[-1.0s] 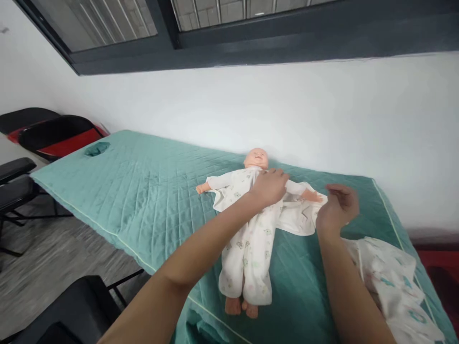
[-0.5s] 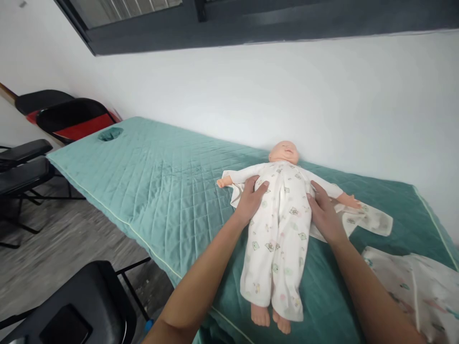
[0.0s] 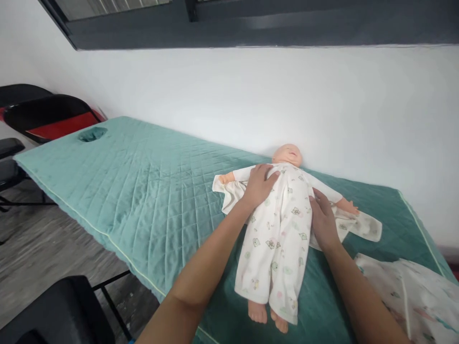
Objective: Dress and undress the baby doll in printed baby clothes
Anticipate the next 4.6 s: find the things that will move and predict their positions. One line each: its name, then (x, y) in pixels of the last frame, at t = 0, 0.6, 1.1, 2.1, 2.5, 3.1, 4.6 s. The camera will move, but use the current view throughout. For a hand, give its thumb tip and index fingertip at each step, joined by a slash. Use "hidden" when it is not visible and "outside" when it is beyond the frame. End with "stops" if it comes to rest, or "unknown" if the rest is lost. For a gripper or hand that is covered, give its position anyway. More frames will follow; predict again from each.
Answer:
white printed baby pants: (278, 241) (274, 245) (274, 251) (275, 260) (275, 261) (275, 258) (274, 272)
left hand: (277, 173)/(275, 169) (286, 179)/(282, 172) (286, 192)/(290, 194) (255, 219)/(256, 221) (257, 217)/(261, 216) (253, 224)/(264, 213) (253, 243)/(260, 245)
right hand: (310, 197)/(311, 190) (293, 205)/(306, 183) (288, 209)/(298, 186) (300, 213)/(303, 217) (303, 233)/(309, 242) (302, 243)/(307, 237) (296, 292)/(303, 296)

